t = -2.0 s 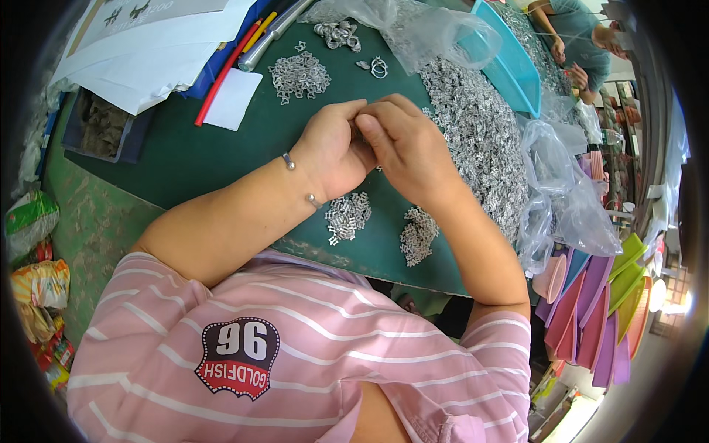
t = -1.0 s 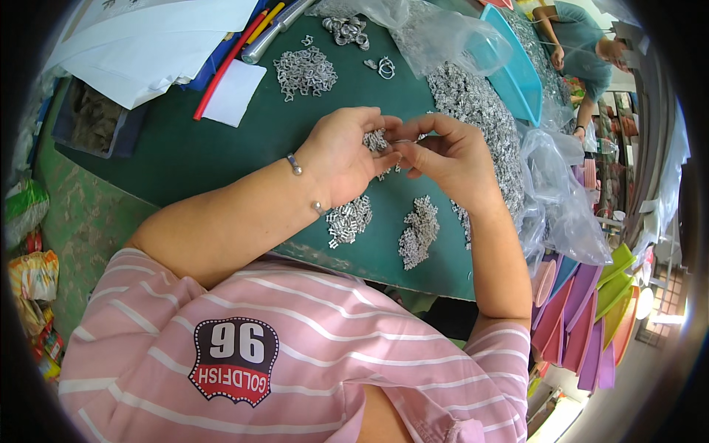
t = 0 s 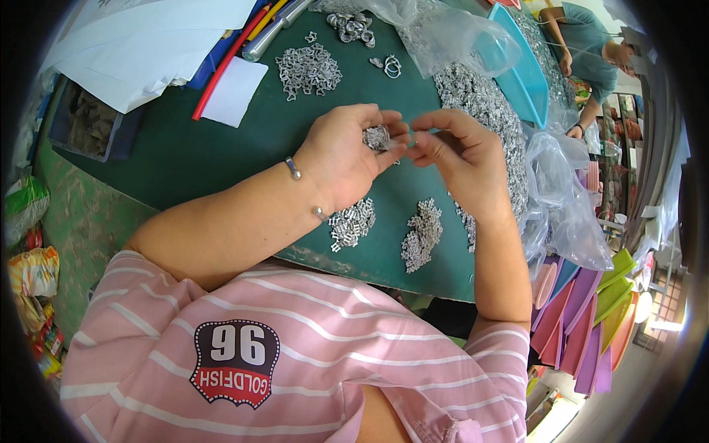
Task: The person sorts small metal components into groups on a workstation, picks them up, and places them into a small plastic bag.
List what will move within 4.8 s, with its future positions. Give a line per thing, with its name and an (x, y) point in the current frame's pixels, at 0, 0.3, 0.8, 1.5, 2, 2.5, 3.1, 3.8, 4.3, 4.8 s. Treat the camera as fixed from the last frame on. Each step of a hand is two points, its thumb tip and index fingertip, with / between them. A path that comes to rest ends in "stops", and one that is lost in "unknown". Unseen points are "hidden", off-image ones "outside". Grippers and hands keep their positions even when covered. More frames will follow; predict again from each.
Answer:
handful of small silver metal parts: (378, 137) (359, 108) (365, 116) (374, 127) outside hidden hidden hidden hidden hidden
small silver metal link: hidden hidden hidden (430, 166) (430, 166) (430, 166) (429, 167) (395, 202) hidden hidden
left hand: (375, 107)/(395, 115) (355, 81)/(375, 83) (360, 88)/(381, 93) (376, 108)/(387, 105) outside outside (274, 116)/(283, 94) (238, 185)/(251, 177) stops
right hand: (417, 139)/(417, 123) (404, 172)/(406, 162) (394, 165)/(397, 154) (449, 152)/(452, 147) (482, 162)/(486, 157) (488, 166)/(490, 160) (428, 165)/(429, 160) (397, 205)/(401, 200) (434, 167)/(428, 149) (415, 160)/(424, 150)

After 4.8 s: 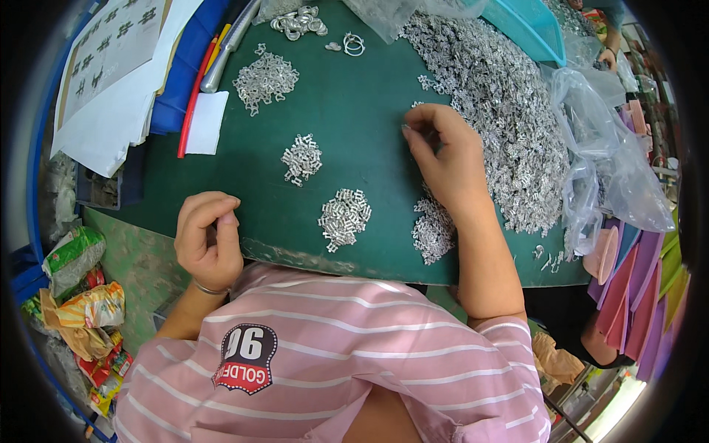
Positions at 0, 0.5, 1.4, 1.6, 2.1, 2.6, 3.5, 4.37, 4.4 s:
small silver metal link: hidden hidden (423, 127) (424, 128) (445, 161) hidden hidden hidden hidden
small silver metal link: hidden hidden (404, 143) (405, 142) (405, 142) (424, 125) hidden hidden hidden
left hand: (222, 209)/(230, 200) (224, 209)/(228, 202) outside outside outside outside (401, 307)/(399, 300) (406, 304)/(405, 302) (406, 304)/(405, 302)
right hand: (410, 135)/(416, 121) (364, 225)/(352, 219) (425, 147)/(425, 139) (436, 139)/(436, 131) (453, 165)/(451, 155) (436, 131)/(436, 121) (461, 181)/(451, 174) (429, 134)/(429, 122) (428, 135)/(429, 123)

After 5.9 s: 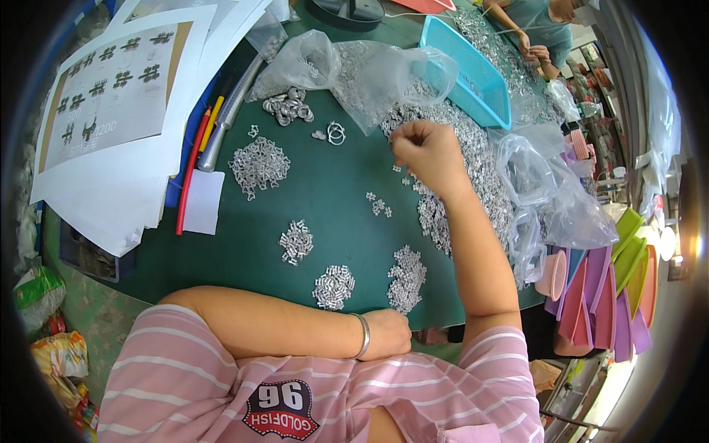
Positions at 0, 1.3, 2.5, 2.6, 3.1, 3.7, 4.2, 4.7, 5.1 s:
small silver metal link: hidden hidden hidden hidden hidden hidden (384, 210) (395, 226) (389, 221)
left hand: (388, 348)/(387, 346) (386, 350)/(385, 348) (402, 210)/(407, 207) (391, 156)/(395, 159) (295, 84)/(291, 68) (350, 117)/(355, 108) (363, 210)/(368, 205) (348, 220)/(354, 215) (346, 206)/(350, 201)
right hand: (397, 145)/(394, 140) (394, 200)/(397, 193) (414, 204)/(414, 194) (421, 194)/(422, 186) (410, 199)/(406, 191) (390, 211)/(390, 203) (401, 201)/(399, 194) (409, 227)/(402, 222) (415, 212)/(413, 204)

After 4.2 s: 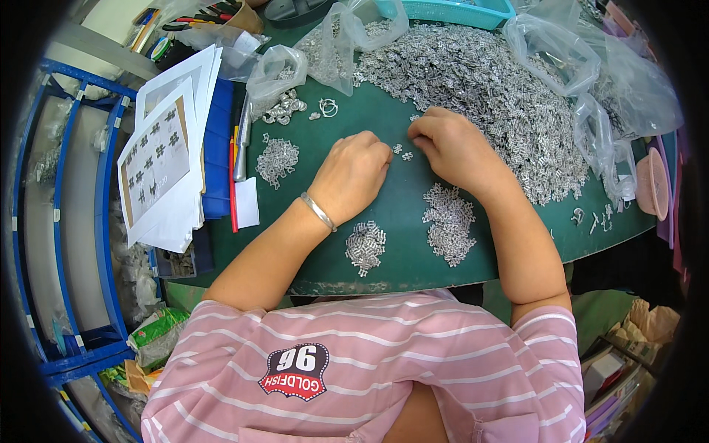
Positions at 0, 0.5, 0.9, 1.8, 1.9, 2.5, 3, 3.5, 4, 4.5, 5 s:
small silver metal link: (407, 156) (419, 168) (420, 167) (420, 167) (417, 172) (428, 177) hidden hidden hidden hidden hidden
left hand: (384, 164)/(385, 158) (371, 179)/(375, 172) (356, 165)/(357, 160) (331, 157)/(329, 150) (330, 157)/(329, 151) (330, 154)/(328, 148) (329, 155)/(329, 148) (367, 183)/(361, 164) (370, 182)/(367, 179) (374, 178)/(372, 174) (370, 177)/(366, 175)
right hand: (421, 141)/(416, 135) (433, 164)/(424, 162) (442, 147)/(436, 140) (429, 151)/(424, 147) (425, 169)/(420, 162) (436, 176)/(431, 168) (413, 151)/(396, 143) (396, 167)/(396, 160) (397, 157)/(387, 150) (404, 157)/(402, 151) (410, 164)/(403, 157)

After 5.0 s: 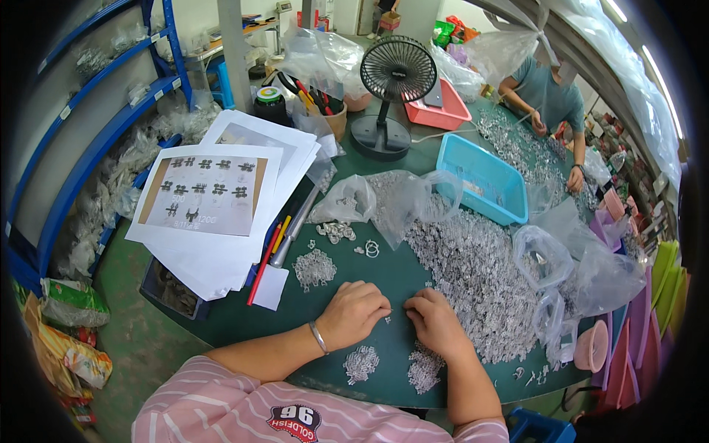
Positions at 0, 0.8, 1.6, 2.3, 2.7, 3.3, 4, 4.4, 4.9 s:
small silver metal link: hidden (389, 303) (389, 303) (389, 303) (389, 303) (392, 304) (426, 321) hidden hidden
left hand: (385, 312)/(383, 310) (368, 279)/(371, 273) (390, 421)/(390, 418) (393, 420)/(396, 417) stops
right hand: (413, 312)/(410, 306) (413, 313)/(413, 306) (431, 306)/(427, 300) (378, 297)/(376, 293) (360, 258)/(359, 251) (403, 308)/(399, 302) (437, 324)/(434, 318) (423, 328)/(420, 323) (394, 273)/(394, 265)

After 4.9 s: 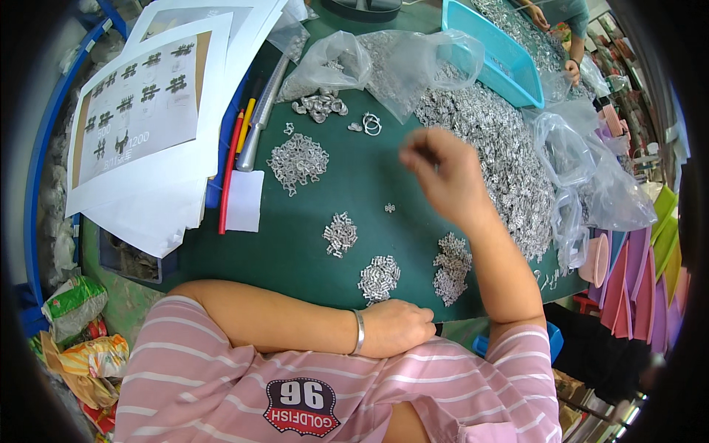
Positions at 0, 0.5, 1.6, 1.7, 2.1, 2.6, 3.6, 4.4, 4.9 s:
loose cluster of silver metal links: hidden hidden (442, 189) (441, 190) (426, 189) (422, 196) stops
left hand: (416, 340)/(419, 335) (417, 340)/(417, 335) (411, 341)/(413, 335) (412, 342)/(415, 335) (436, 317)/(445, 310) (431, 292)/(439, 289) (407, 251)/(423, 256) stops
right hand: (408, 159)/(408, 149) (401, 189)/(394, 177) (481, 205)/(477, 180) (465, 213)/(459, 191) (448, 182)/(444, 173) (436, 201)/(433, 192) (444, 182)/(442, 172) (439, 191)/(438, 183) (484, 168)/(488, 151)

